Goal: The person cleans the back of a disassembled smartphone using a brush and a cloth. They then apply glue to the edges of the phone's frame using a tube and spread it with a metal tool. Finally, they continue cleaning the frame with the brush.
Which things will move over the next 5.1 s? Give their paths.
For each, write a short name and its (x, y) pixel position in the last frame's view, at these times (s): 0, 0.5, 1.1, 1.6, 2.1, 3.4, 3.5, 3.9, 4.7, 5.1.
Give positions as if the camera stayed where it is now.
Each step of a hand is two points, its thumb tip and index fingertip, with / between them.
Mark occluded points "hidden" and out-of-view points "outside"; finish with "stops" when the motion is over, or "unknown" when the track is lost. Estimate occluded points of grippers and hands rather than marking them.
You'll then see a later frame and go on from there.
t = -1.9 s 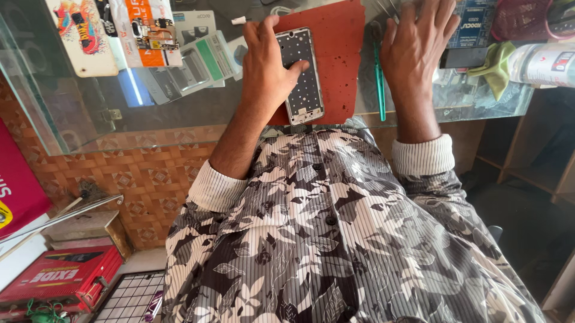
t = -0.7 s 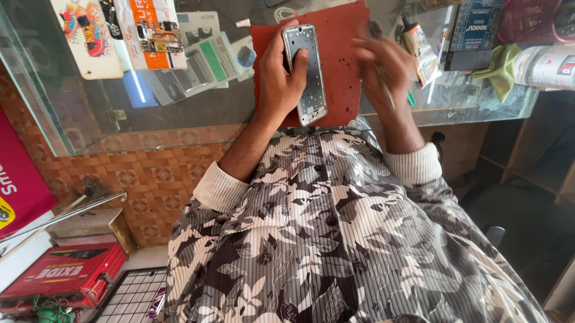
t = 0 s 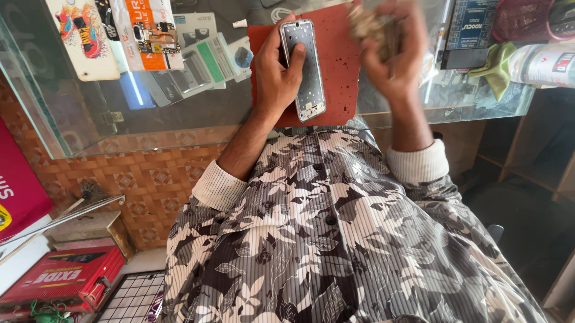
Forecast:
smartphone frame: (303, 70) (304, 70) (302, 62) (298, 59) (298, 57) (299, 66) stops
metal tweezers: (394, 47) (373, 58) (388, 114) (373, 141) (369, 139) hidden hidden (352, 56) (342, 44) (341, 47)
grimy needle-tip squeeze bottle: (374, 32) (359, 56) (371, 112) (354, 137) (353, 135) hidden hidden hidden hidden hidden
left hand: (300, 45)/(290, 17) (300, 44)/(292, 16) (298, 39)/(288, 11) (291, 35)/(286, 22) (289, 36)/(286, 22) (295, 37)/(292, 15) (295, 37)/(291, 13) (298, 39)/(296, 15) stops
right hand: (377, 41)/(395, 10) (348, 60)/(362, 40) (364, 116)/(376, 101) (349, 143)/(359, 127) (346, 139)/(357, 124) unknown

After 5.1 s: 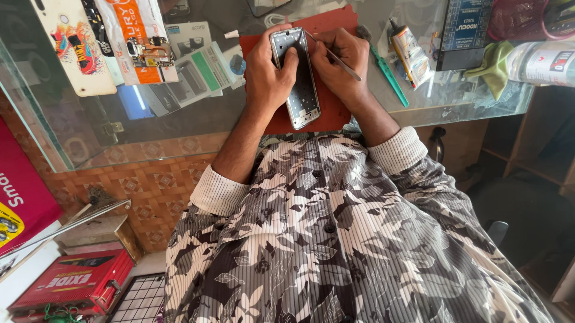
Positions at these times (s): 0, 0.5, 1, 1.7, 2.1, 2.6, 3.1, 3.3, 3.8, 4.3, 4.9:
metal tweezers: (333, 57) (335, 58) (342, 83) (347, 113) (338, 106) (332, 84) (333, 71) (336, 79) (347, 121) (341, 116) (349, 127)
left hand: (292, 50)/(288, 27) (292, 49)/(288, 26) (292, 49)/(289, 27) (303, 53)/(275, 30) (301, 52)/(271, 32) (303, 51)/(273, 36) (303, 53)/(275, 30) (303, 54)/(275, 32) (303, 53)/(275, 33) (302, 51)/(273, 32) (301, 48)/(274, 37)
right hand: (316, 38)/(316, 34) (322, 45)/(322, 43) (327, 71)/(326, 66) (328, 101)/(330, 94) (325, 93)/(329, 90) (318, 73)/(323, 70) (312, 52)/(317, 50) (316, 60)/(322, 60) (330, 107)/(334, 108) (325, 103)/(331, 101) (329, 115)/(333, 113)

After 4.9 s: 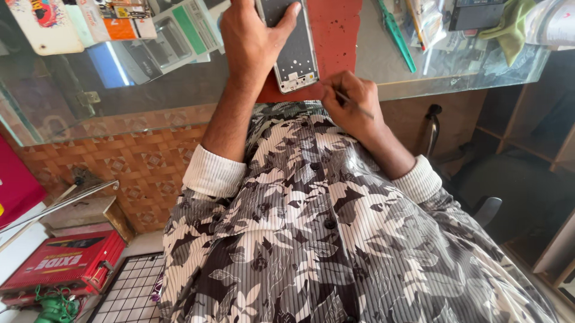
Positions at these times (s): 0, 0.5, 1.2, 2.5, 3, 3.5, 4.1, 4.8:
smartphone frame: (287, 36) (272, 32) (261, 36) (283, 43) stops
metal tweezers: (347, 100) (353, 83) (343, 38) (353, 90) (352, 93) (344, 95) (324, 20) (323, 16)
left hand: (295, 5)/outside (267, 1)/outside (249, 17)/(223, 5) (280, 17)/(261, 4) (280, 19)/(260, 8) (283, 19)/(263, 8) (283, 25)/(260, 1) (286, 26)/(263, 1)
right hand: (325, 86)/(329, 83) (336, 66)/(341, 54) (338, 7)/outside (335, 80)/(339, 81) (331, 79)/(335, 81) (326, 77)/(328, 81) outside outside

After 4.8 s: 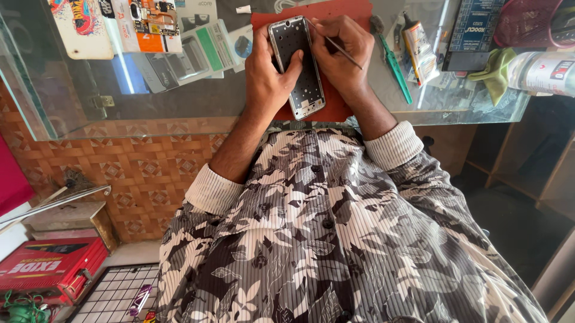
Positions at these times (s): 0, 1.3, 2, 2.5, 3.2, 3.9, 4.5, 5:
smartphone frame: (297, 67) (297, 65) (298, 66) (298, 67) (279, 40) (286, 53) (288, 58) (288, 60)
metal tweezers: (335, 46) (338, 49) (346, 67) (351, 101) (364, 59) (352, 46) (351, 54) (354, 72)
left hand: (300, 51)/(281, 28) (299, 48)/(281, 26) (300, 47)/(282, 26) (300, 46)/(283, 30) (279, 53)/(249, 43) (312, 75)/(269, 17) (314, 77)/(275, 27) (314, 78)/(276, 31)
right hand: (311, 22)/(315, 24) (318, 32)/(322, 33) (322, 49)/(331, 55) (332, 86)/(337, 93) (345, 45)/(349, 45) (332, 34)/(334, 30) (330, 39)/(337, 41) (333, 55)/(339, 57)

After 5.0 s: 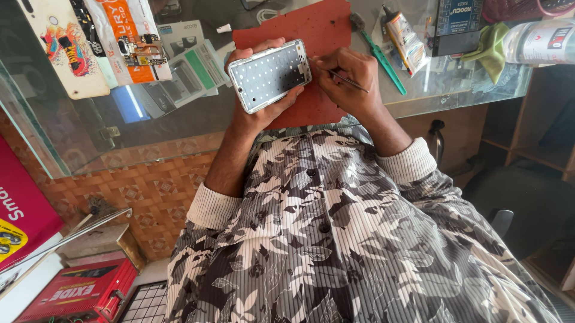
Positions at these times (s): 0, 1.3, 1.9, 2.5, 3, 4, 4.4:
metal tweezers: (341, 77) (339, 102) (335, 91) (333, 84) (330, 75) (336, 98) (342, 74)
right hand: (317, 64)/(323, 64) (320, 81)/(329, 89) (316, 74)/(322, 79) (316, 66)/(322, 70) (310, 55)/(318, 61) (315, 80)/(317, 80) (328, 79)/(331, 49)

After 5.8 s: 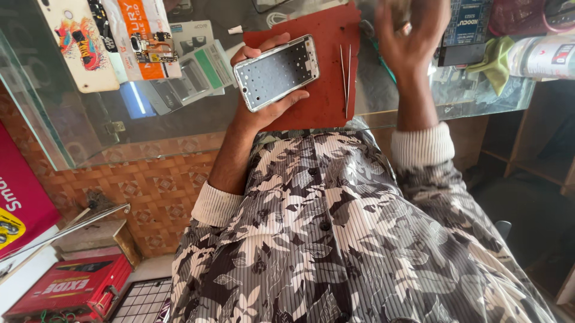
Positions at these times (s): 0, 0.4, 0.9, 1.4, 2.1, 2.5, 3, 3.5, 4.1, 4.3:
metal tweezers: (346, 81) (346, 81) (346, 81) (346, 81) (346, 81) (346, 81) (352, 69) (346, 89) (342, 91) (342, 88)
grimy needle-tip squeeze bottle: (402, 14) (361, 73) (356, 77) (354, 75) (385, 70) hidden hidden hidden hidden hidden
right hand: (388, 11)/outside (351, 82)/(363, 51) (349, 87)/(357, 55) (348, 86)/(357, 55) (382, 80)/(397, 49) unknown

